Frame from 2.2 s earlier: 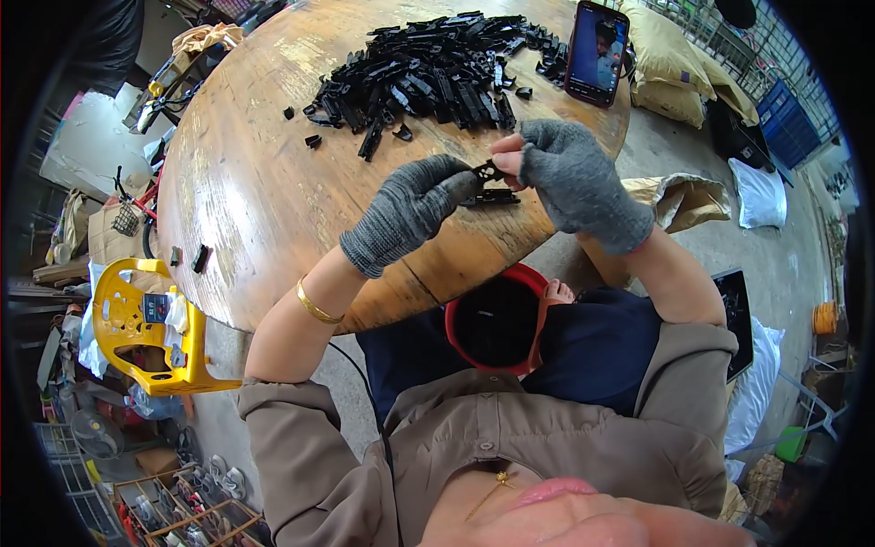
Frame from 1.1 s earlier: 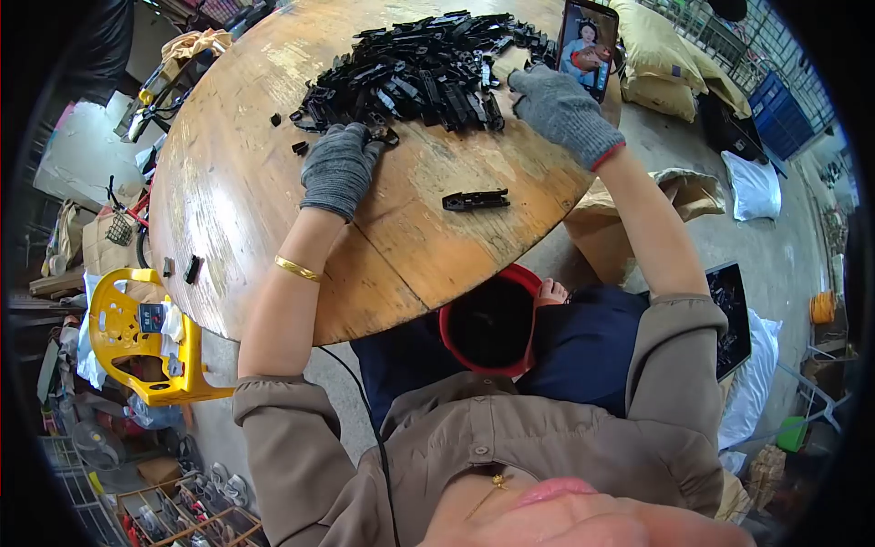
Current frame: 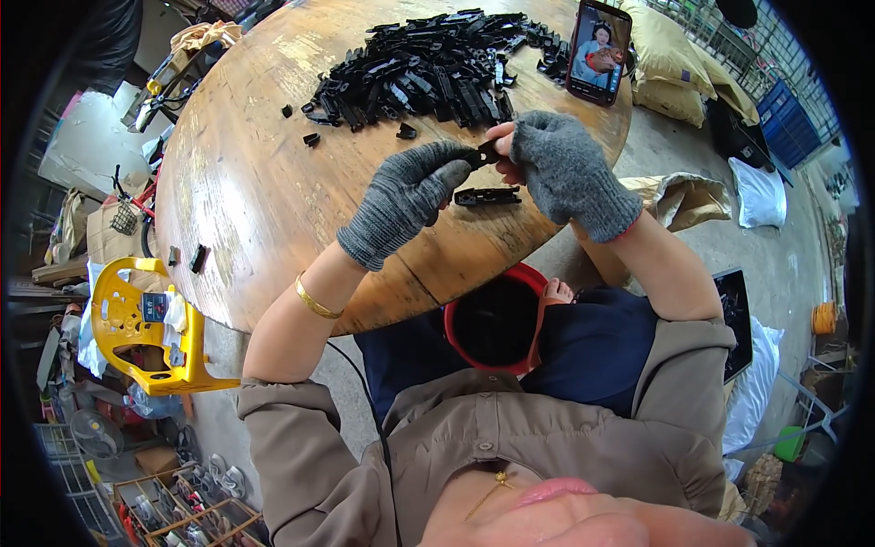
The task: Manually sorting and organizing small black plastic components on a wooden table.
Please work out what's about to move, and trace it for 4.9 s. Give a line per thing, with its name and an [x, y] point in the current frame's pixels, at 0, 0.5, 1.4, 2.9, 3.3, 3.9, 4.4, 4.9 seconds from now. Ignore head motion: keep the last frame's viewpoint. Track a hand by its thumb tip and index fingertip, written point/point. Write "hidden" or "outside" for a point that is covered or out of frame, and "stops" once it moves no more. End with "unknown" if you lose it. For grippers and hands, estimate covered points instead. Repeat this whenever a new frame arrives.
black plastic clip: hidden hidden hidden [465, 148] [479, 153] [484, 162] [489, 155] [512, 187]
left hand: [464, 167]/[471, 163] [503, 216]/[509, 205] [414, 97]/[436, 73] [465, 165]/[475, 151] [472, 169]/[485, 155] [472, 168]/[480, 169] [473, 163]/[486, 159] [491, 195]/[496, 187]
right hand: [499, 137]/[488, 139] [478, 128]/[452, 170] [515, 92]/[521, 83] [506, 118]/[504, 133] [495, 128]/[499, 148] [492, 138]/[496, 151] [503, 127]/[508, 150] [510, 109]/[485, 158]

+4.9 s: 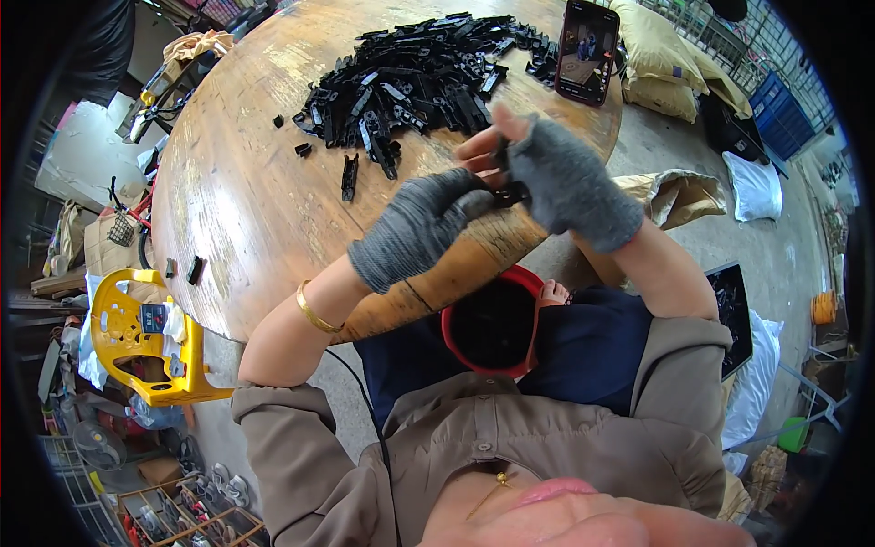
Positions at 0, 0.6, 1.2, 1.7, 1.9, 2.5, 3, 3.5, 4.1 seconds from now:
black plastic clip: [500, 193] [518, 242] [496, 296] hidden hidden hidden hidden hidden hidden
black plastic clip: hidden hidden [481, 153] [441, 141] [425, 132] [458, 150] [463, 161] [471, 161] hidden
left hand: [480, 201]/[486, 193] [495, 244]/[510, 220] [488, 297]/[493, 274] [456, 173]/[449, 140] [434, 151]/[441, 134] [453, 171]/[459, 155] [457, 175]/[467, 160] [457, 176]/[471, 164] [492, 214]/[497, 211]
right hand: [495, 115]/[473, 164] [526, 95]/[500, 127] [497, 156]/[501, 140] [459, 146]/[465, 142] [505, 100]/[507, 102] [488, 131]/[495, 119] [479, 136]/[479, 132] [491, 141]/[482, 144] [467, 136]/[453, 177]

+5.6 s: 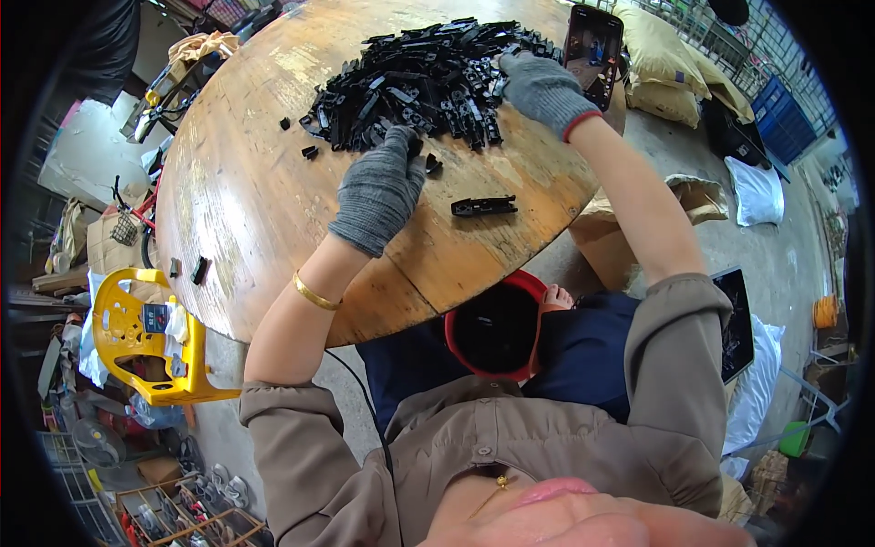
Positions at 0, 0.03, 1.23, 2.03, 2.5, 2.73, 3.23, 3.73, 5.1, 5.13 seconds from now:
black plastic clip: [414, 145] [418, 146] [454, 157] [491, 180] [497, 195] [490, 187] [477, 174] [493, 161] [479, 176] [479, 176]
left hand: [422, 165]/[411, 147] [426, 164]/[415, 145] [450, 169]/[457, 164] [467, 188]/[472, 185] [478, 205]/[486, 185] [464, 185]/[470, 179] [446, 160]/[456, 162] [396, 142]/[385, 129] [411, 135]/[420, 118] [415, 139]/[425, 121]
right hand: [522, 83]/[512, 65] [518, 82]/[510, 66] [517, 142]/[509, 142] [500, 153]/[492, 162] [467, 144]/[451, 163] [480, 170]/[474, 167] [493, 168]/[485, 162] [512, 145]/[516, 145] [546, 85]/[550, 83] [541, 90]/[545, 85]

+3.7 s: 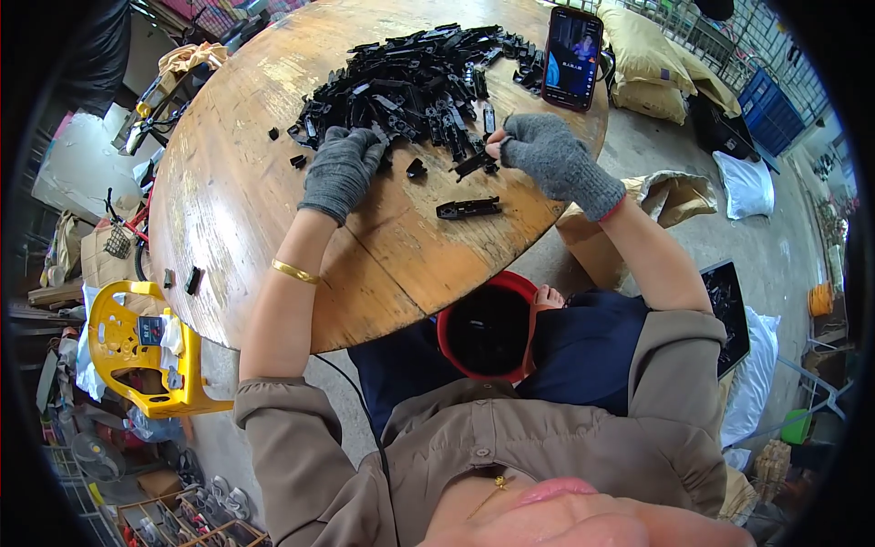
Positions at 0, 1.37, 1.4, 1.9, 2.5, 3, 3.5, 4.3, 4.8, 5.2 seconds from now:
black plastic clip: [472, 164] [459, 179] stops
black plastic clip: hidden [394, 131] [398, 136] [418, 155] [415, 158] [410, 205] [449, 157] hidden hidden hidden
left hand: [379, 150]/[368, 138] [392, 142]/[400, 126] [396, 146]/[406, 128] [422, 174]/[432, 156] [421, 173]/[418, 162] [405, 208]/[406, 193] [434, 169]/[442, 169] [478, 225]/[482, 214] [506, 307]/[510, 281] [387, 179]/[369, 171]
right hand: [492, 147]/[497, 147] [525, 87]/[529, 84] [519, 92]/[524, 87] [505, 81]/[509, 82] [498, 81]/[499, 71] [510, 122]/[510, 114] [478, 140]/[468, 144] [448, 137]/[428, 191] [475, 189]/[479, 168] [422, 165]/[432, 157]

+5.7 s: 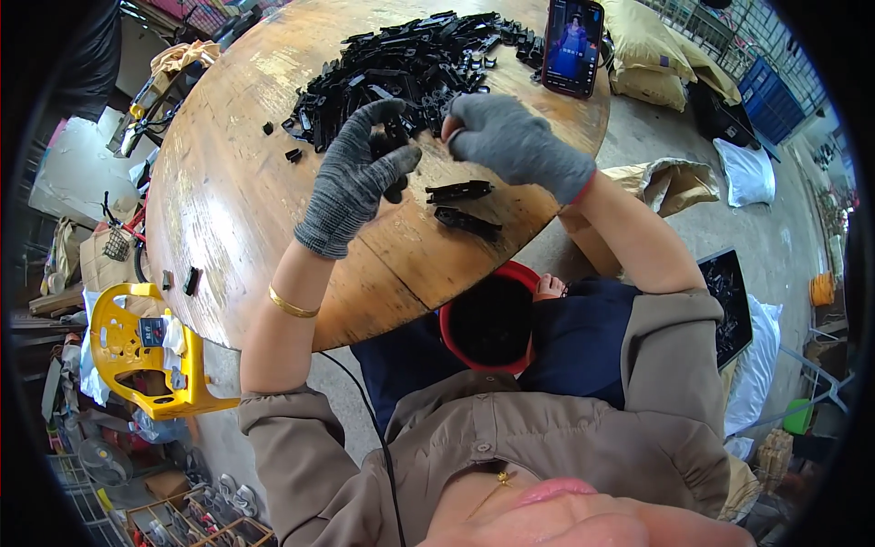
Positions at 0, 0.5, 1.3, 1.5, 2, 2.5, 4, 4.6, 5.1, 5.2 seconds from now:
black plastic clip: [394, 134] [420, 146] [449, 144] [454, 147] [455, 158] hidden [474, 256] stops
black plastic clip: [333, 192] [333, 192] [333, 192] [333, 192] [333, 192] [333, 192] [409, 187] [407, 160] [435, 153] [435, 144]
left hand: [415, 157]/[401, 126] [422, 159]/[417, 141] [431, 168]/[440, 149] [435, 168]/[441, 159] [433, 170]/[440, 165] [469, 213]/[472, 198] [418, 162]/[421, 142] [398, 143]/[399, 128] [432, 163]/[439, 155] [429, 158]/[440, 152]
right hand: [451, 149]/[447, 134] [467, 124]/[458, 122] [479, 115]/[471, 121] [481, 127]/[473, 130] [476, 142]/[467, 143] [431, 131]/[418, 176] [503, 94]/[496, 81] [447, 132]/[438, 133] [460, 118]/[450, 119] [464, 118]/[453, 123]

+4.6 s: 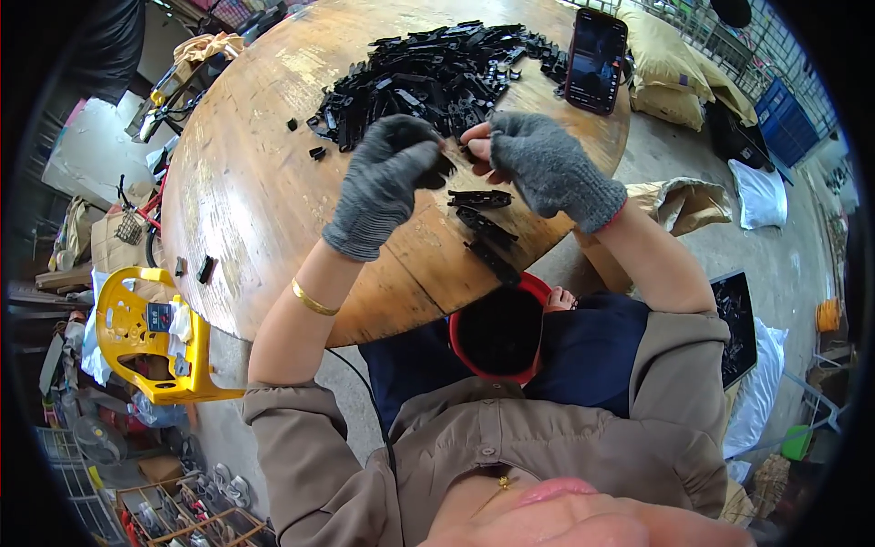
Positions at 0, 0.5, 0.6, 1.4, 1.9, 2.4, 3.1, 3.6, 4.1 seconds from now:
pile of black plastic parts: [420, 82] [420, 82] [420, 82] [420, 82] [420, 82] [420, 82] [440, 89] [424, 72] [447, 96]
black plastic clip: [442, 164] [468, 160] [469, 152] [462, 173] [458, 185] [500, 269] hidden hidden hidden
left hand: [429, 148]/[431, 133] [461, 170]/[468, 162] [458, 164]/[468, 159] [496, 218]/[503, 194] [447, 192]/[449, 178] [494, 298]/[521, 253] [484, 65]/[476, 47] [560, 50]/[560, 43] [511, 80]/[510, 71]
right hand: [477, 141]/[467, 140] [491, 127]/[480, 128] [495, 128]/[482, 132] [469, 132]/[439, 183] [487, 271]/[482, 192] [523, 335]/[526, 289] [484, 154]/[496, 112] [488, 165]/[493, 134] [633, 90]/[631, 85]

